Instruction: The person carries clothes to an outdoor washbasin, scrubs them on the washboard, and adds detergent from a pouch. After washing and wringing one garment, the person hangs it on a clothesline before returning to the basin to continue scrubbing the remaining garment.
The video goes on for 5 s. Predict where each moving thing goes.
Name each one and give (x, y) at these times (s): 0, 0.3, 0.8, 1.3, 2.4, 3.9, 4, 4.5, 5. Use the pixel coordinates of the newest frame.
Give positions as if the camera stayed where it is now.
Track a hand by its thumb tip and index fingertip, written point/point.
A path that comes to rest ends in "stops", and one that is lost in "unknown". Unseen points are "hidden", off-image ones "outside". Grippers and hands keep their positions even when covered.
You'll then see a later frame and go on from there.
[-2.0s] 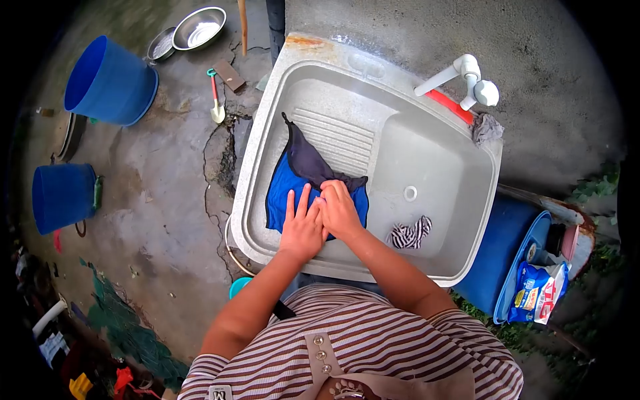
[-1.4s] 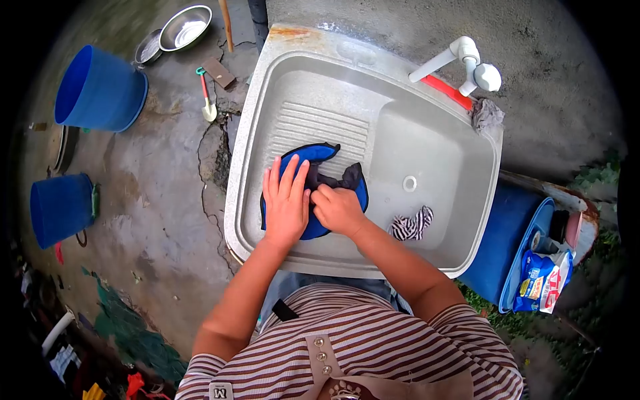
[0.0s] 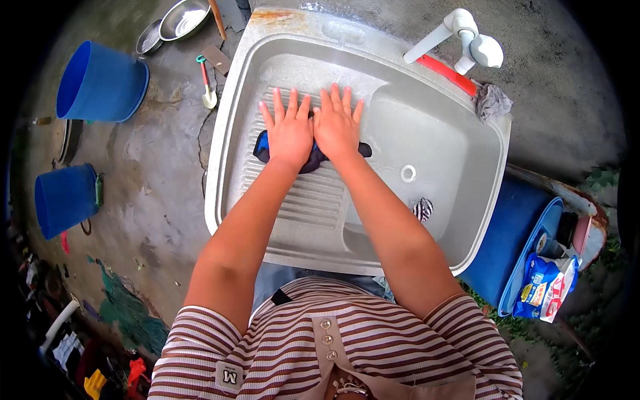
blue and dark gray cloth: (312, 153) (312, 179) (313, 181) (316, 175) (332, 164) (312, 174) (317, 192) (311, 184) (312, 175)
left hand: (309, 116)/(305, 94) (301, 187)/(314, 156) (301, 206)/(310, 177) (305, 196)/(311, 167) (295, 138)/(318, 131) (304, 155)/(298, 145) (302, 197)/(298, 187) (302, 186)/(299, 177) (298, 158)/(296, 152)
right hand: (319, 109)/(326, 91) (319, 174)/(316, 150) (321, 204)/(317, 182) (324, 190)/(318, 169) (377, 137)/(352, 116) (309, 158)/(308, 135) (311, 204)/(308, 183) (310, 189)/(306, 170) (307, 152)/(306, 131)

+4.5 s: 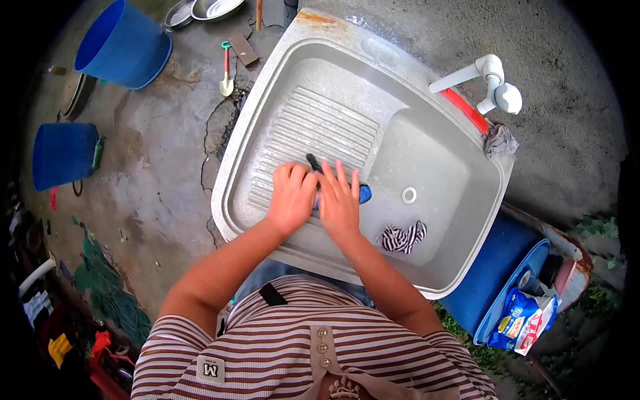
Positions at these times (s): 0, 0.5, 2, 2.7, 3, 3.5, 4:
blue and dark gray cloth: (322, 188) (325, 179) (329, 177) (335, 180) (332, 166) (330, 165) (330, 175)
left hand: (314, 188)/(313, 179) (315, 160)/(314, 154) (315, 122)/(316, 133) (314, 186)/(313, 181) (318, 146)/(315, 139) (325, 131)/(323, 129) (327, 163)/(321, 145)
right hand: (320, 193)/(319, 174) (324, 157)/(327, 136) (352, 184)/(363, 179) (319, 189)/(324, 188) (323, 148)/(325, 140) (332, 132)/(333, 128) (329, 151)/(334, 135)

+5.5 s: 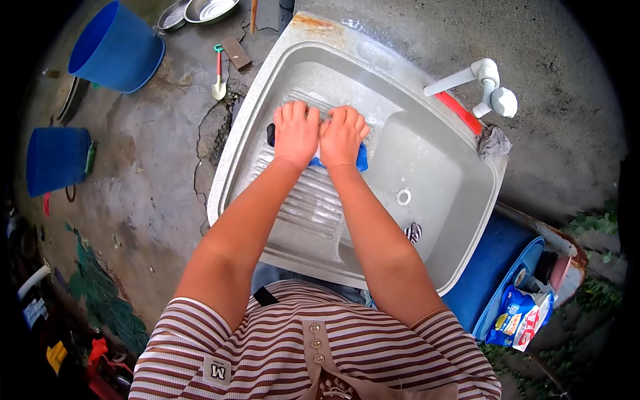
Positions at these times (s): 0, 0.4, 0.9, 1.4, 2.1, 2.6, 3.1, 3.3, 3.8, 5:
blue and dark gray cloth: (318, 152) (319, 171) (319, 177) (320, 186) (324, 163) (322, 179) (324, 182) (323, 171) (321, 165) (333, 209)
left hand: (315, 125)/(311, 120) (317, 160)/(316, 154) (315, 177)/(314, 174) (319, 193)/(315, 188) (324, 127)/(322, 125) (320, 147)/(320, 144) (317, 180)/(316, 175) (321, 134)/(316, 131) (320, 129)/(318, 126) (291, 195)/(289, 188)
right hand: (325, 123)/(330, 118) (321, 157)/(322, 151) (318, 173)/(321, 172) (321, 193)/(322, 188) (332, 124)/(334, 123) (327, 142)/(328, 138) (321, 172)/(321, 166) (331, 132)/(335, 123) (329, 127)/(331, 120) (390, 206)/(388, 202)

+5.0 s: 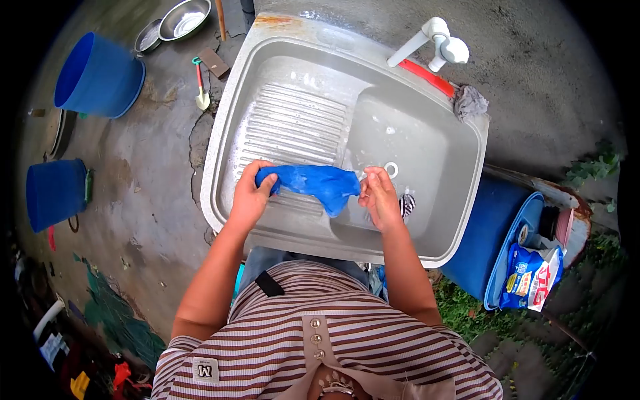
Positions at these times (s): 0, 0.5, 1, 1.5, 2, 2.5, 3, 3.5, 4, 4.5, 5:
blue and dark gray cloth: (315, 184) (313, 185) (302, 192) (300, 152) (296, 160) (299, 163) (303, 172) (293, 163) (300, 148) (298, 195) (293, 174)
black and white striped sock: (406, 205) (374, 206) (314, 163) (303, 110) (300, 119) (312, 131) (326, 144) (342, 161) (298, 203) hidden hidden
left hand: (274, 178)/(272, 172) (283, 201)/(287, 172) (289, 140)/(281, 121) (299, 125)/(295, 118) (299, 121)/(294, 117) (296, 125)/(290, 125) (300, 144)/(295, 143) (281, 167)/(273, 144) (277, 147)/(285, 126) (294, 194)/(289, 177) (290, 142)/(286, 137)
right hand: (371, 175)/(369, 172) (377, 198)/(383, 196) (336, 133)/(339, 121) (307, 108)/(307, 97) (300, 121)/(304, 117) (295, 128)/(300, 128) (300, 145)/(303, 144) (361, 144)/(359, 150) (316, 152)/(317, 133) (299, 200)/(306, 177) (297, 149)/(297, 141)

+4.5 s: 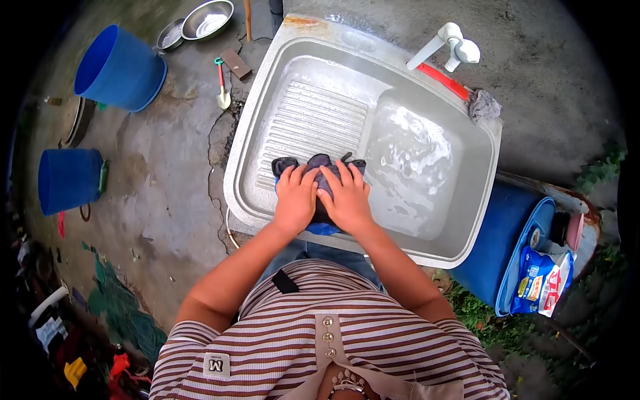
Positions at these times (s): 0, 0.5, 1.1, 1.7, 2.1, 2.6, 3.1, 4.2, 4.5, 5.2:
blue and dark gray cloth: (321, 185) (316, 164) (321, 154) (324, 163) (325, 145) (325, 136) (326, 135) (330, 128) (330, 143) (410, 195)
left hand: (316, 185)/(312, 168) (315, 134)/(311, 130) (319, 148)/(319, 144) (323, 163)/(321, 163) (319, 137)/(318, 132) (323, 120)/(317, 122) (324, 104)/(318, 103) (328, 102)/(324, 107) (313, 139)/(305, 127) (360, 205)/(360, 197)
right hand: (321, 190)/(329, 168) (321, 142)/(322, 133) (326, 157)/(327, 149) (323, 167)/(325, 159) (328, 144)/(329, 135) (328, 129)/(331, 122) (330, 110)/(334, 104) (330, 115)/(329, 108) (340, 154)/(352, 137) (425, 199)/(440, 182)

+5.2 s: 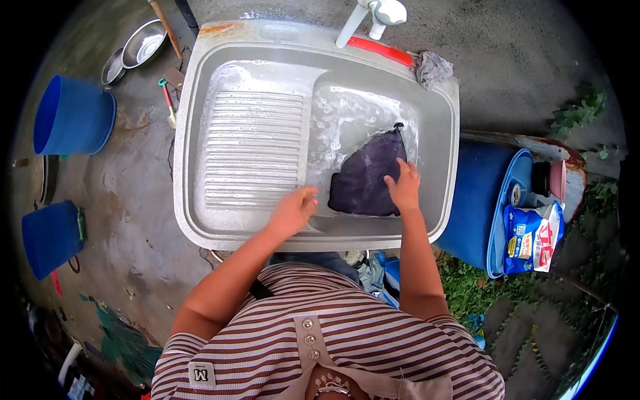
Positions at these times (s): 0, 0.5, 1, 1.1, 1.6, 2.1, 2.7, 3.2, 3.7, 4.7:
blue and dark gray cloth: (369, 178) (380, 165) (335, 156) (297, 143) (268, 145) (272, 151) (265, 157) (232, 121) stops
black and white striped sock: hidden hidden (372, 186) (372, 186) (372, 186) (372, 186) (372, 186) (364, 174) (347, 167) (331, 166)
left hand: (314, 203)/(314, 194) (303, 201)/(308, 197) (296, 115)/(309, 126) (282, 111)/(292, 116) (262, 142)/(259, 137) (264, 159)/(260, 158) (260, 133)/(256, 136) (281, 143)/(279, 124) (330, 152)/(327, 169) (322, 150)/(335, 163)
right hand: (387, 178)/(399, 157) (366, 190)/(362, 176) (358, 141)/(342, 123) (322, 125)/(320, 104) (264, 142)/(265, 135) (269, 163)/(269, 158) (264, 137)/(263, 133) (352, 182)/(370, 163) (347, 178)/(357, 163) (326, 173)/(335, 167)

